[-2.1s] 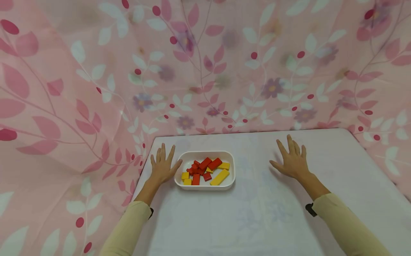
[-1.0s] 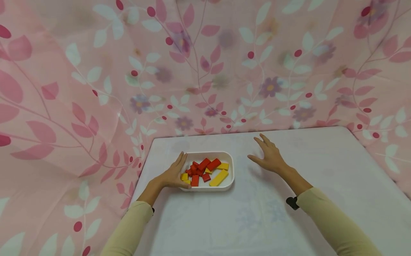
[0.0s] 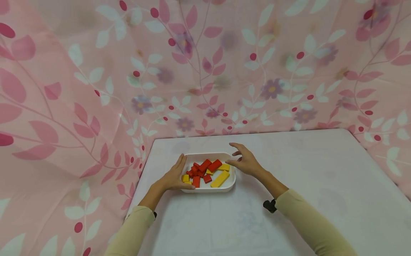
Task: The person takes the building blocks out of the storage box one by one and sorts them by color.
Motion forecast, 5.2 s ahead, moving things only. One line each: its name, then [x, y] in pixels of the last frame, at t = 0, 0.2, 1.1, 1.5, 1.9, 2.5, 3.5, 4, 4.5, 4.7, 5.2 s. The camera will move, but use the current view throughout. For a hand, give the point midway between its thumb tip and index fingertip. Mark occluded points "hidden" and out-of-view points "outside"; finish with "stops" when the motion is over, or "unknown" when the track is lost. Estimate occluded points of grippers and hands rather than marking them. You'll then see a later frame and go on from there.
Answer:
red rectangular block: [215, 166] [215, 166] [215, 166] [214, 166] [214, 166] [212, 166] [212, 163] [217, 160] [226, 156] [230, 155] [239, 154]
right hand: [226, 153] [220, 154] [205, 167] [207, 168] [209, 167] [206, 166] [208, 164] [213, 162] [222, 158] [226, 157] [235, 156]

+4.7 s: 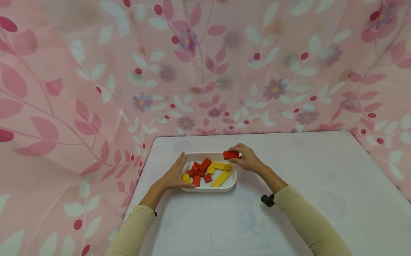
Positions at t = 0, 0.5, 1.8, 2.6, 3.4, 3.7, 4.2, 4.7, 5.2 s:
red rectangular block: [231, 155] [241, 154] [245, 158] stops
right hand: [227, 157] [236, 156] [242, 160] stops

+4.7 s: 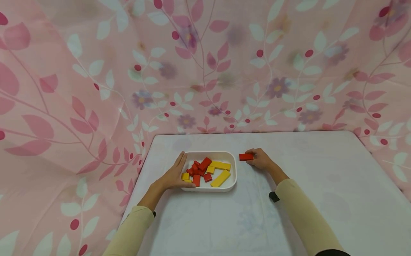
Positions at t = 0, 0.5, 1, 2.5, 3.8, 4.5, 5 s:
right hand: [245, 158] [245, 158] [247, 155] [210, 158] [201, 166] [203, 168] [209, 162]

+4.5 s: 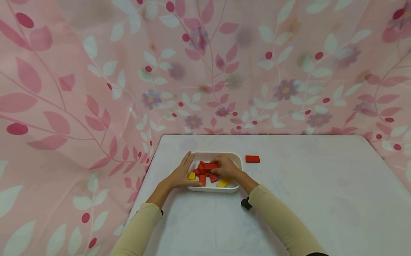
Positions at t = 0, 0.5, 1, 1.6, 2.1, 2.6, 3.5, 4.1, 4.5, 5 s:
red rectangular block: [211, 166] [217, 160] [230, 157] [261, 153] [271, 158] [270, 160] [268, 159] stops
right hand: [209, 168] [215, 162] [229, 159] [259, 155] [269, 160] [268, 161] stops

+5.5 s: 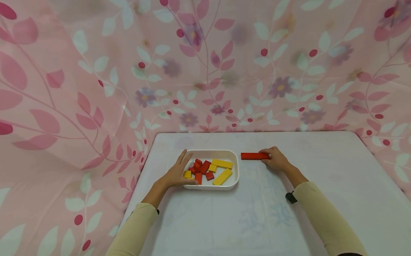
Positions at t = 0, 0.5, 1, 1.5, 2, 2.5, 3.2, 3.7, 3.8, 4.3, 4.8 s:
right hand: [261, 158] [260, 157] [260, 157] [260, 157] [259, 158] [260, 157] [258, 157] [257, 158] [257, 158] [257, 157] [250, 149]

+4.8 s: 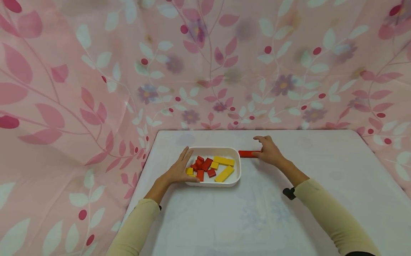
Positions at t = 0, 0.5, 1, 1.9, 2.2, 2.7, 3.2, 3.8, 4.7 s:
right hand: [252, 147] [225, 154] [210, 161] [204, 165] [205, 167] [204, 169] [203, 167] [202, 164] [208, 163]

